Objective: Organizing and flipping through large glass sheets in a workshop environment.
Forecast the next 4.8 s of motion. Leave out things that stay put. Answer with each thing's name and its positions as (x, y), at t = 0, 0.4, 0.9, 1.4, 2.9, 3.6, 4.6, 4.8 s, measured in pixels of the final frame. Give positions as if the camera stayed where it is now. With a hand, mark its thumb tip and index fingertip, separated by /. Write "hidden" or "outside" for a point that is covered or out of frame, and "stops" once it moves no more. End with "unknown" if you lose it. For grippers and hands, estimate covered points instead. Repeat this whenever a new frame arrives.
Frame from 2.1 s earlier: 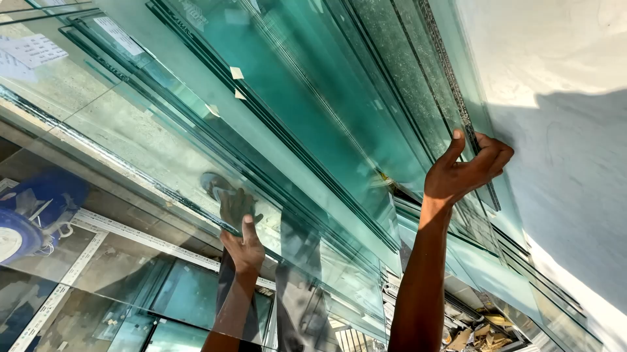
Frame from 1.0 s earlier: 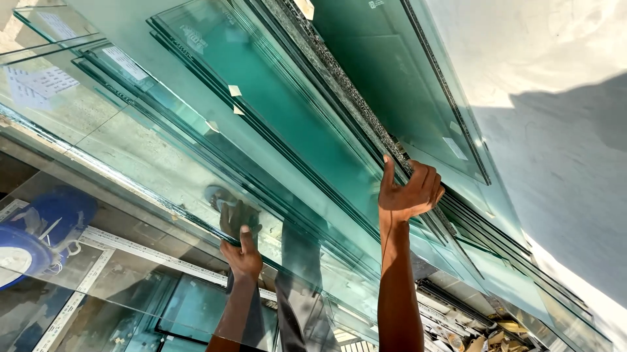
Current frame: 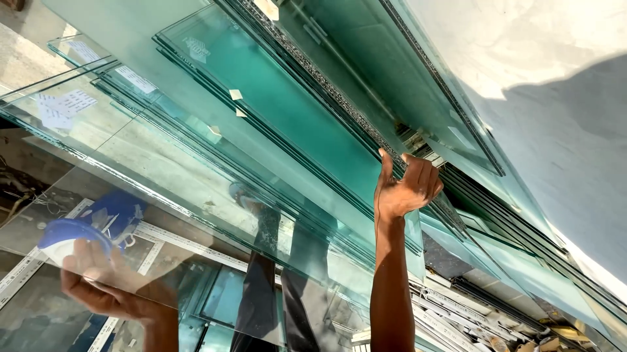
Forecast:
thick rough-edged glass sheet: (338, 110) (339, 105) (339, 105) (340, 100) (361, 82) (365, 75) (379, 70) (376, 63)
green glass sheet with paper tabs: hidden hidden hidden hidden (328, 98) (308, 106) (288, 119) (288, 119)
green glass sheet with polished edge: hidden hidden (311, 90) (304, 87) (288, 109) (274, 121) (266, 148) (264, 143)
left hand: (95, 267)/(69, 257) (295, 171)/(268, 141) (328, 103)/(310, 100) (325, 105)/(306, 99) (330, 124)/(276, 105) (306, 139)/(264, 122) (274, 167)/(250, 153) (274, 163)/(250, 149)
right hand: (383, 147)/(404, 158) (385, 145)/(407, 155) (385, 151)/(400, 153) (386, 149)/(400, 150) (401, 133)/(415, 134) (411, 125)/(427, 131) (435, 114)/(449, 108) (435, 120)/(455, 102)

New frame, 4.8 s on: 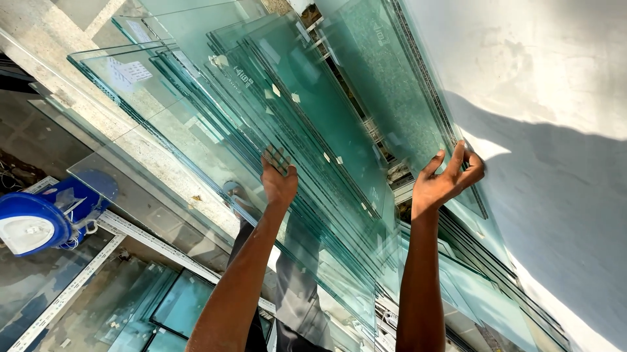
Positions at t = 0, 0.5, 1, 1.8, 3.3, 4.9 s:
thick rough-edged glass sheet: (404, 98) (408, 104) (359, 131) (348, 136) (328, 154) (412, 125)
green glass sheet with white lettering: hidden hidden (390, 117) (363, 132) (345, 137) (424, 140)
left hand: (290, 165)/(269, 149) (293, 164)/(267, 150) (295, 154)/(262, 147) (338, 151)/(294, 123) (339, 162)/(324, 144) (377, 105)/(366, 64)
right hand: (444, 153)/(463, 141) (445, 150)/(459, 145) (385, 184)/(392, 173) (380, 189)/(391, 170) (394, 201)/(391, 219) (469, 207)/(463, 204)

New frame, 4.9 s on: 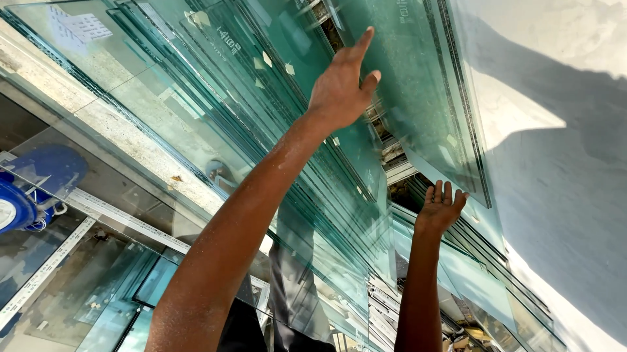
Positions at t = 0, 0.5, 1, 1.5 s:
thick rough-edged glass sheet: (416, 103) (429, 112) (423, 118) (422, 117)
right hand: (467, 195)/(459, 191) (463, 194)/(481, 195) (454, 204)/(467, 209) (450, 200)/(471, 196)

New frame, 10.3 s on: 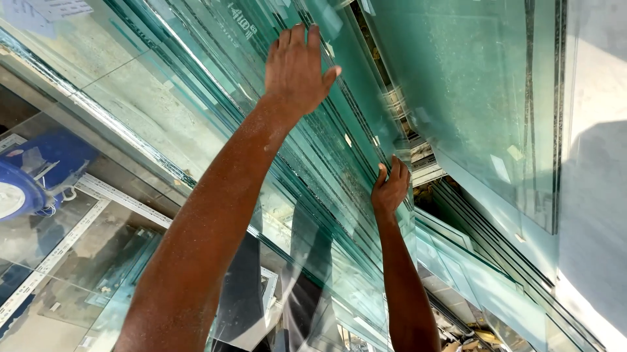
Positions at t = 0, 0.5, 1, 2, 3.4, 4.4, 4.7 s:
green glass sheet with paper tabs: (348, 103) (350, 101) (348, 97) (398, 75) (452, 71) stops
green glass sheet with polished edge: (328, 122) (328, 122) (328, 122) (328, 122) (328, 122) (345, 80) (349, 84)
left hand: (329, 77)/(313, 29) (343, 45)/(318, 35) (339, 48)/(314, 26) (384, 44)/(358, 10) (291, 13)/(269, 12) (330, 15)/outside (337, 22)/outside
right hand: (382, 162)/(393, 155) (403, 170)/(408, 188) (396, 158)/(388, 153) (441, 164)/(425, 151) (362, 144)/(375, 134) (399, 164)/(373, 166) (399, 145)/(386, 138)

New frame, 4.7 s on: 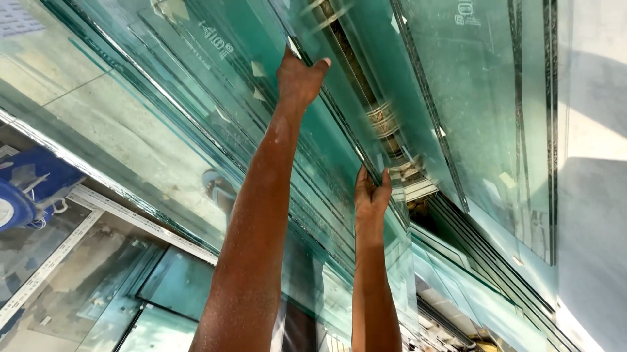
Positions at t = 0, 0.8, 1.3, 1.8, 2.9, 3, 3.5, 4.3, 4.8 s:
green glass sheet with polished edge: (338, 112) (354, 115) (417, 120) stops
frosted glass sheet with oval cutout: (330, 102) (330, 102) (339, 111) (345, 112) (364, 111) (362, 112) (404, 128) stops
thin clear glass sheet: hidden hidden hidden hidden hidden hidden (330, 170) (349, 178) (353, 161)
left hand: (327, 55)/(298, 30) (334, 64)/(304, 22) (320, 53)/(280, 48) (312, 48)/(283, 47) (332, 71)/(317, 54) (335, 72)/(320, 49) (333, 126)/(323, 85) (321, 200)/(345, 187) (347, 159)/(302, 126)
right hand: (390, 167)/(377, 160) (397, 171)/(389, 161) (394, 174)/(380, 179) (400, 180)/(380, 192) (397, 175)/(392, 169) (401, 174)/(396, 167) (409, 191)/(406, 182) (363, 250)/(372, 244) (397, 232)/(403, 230)

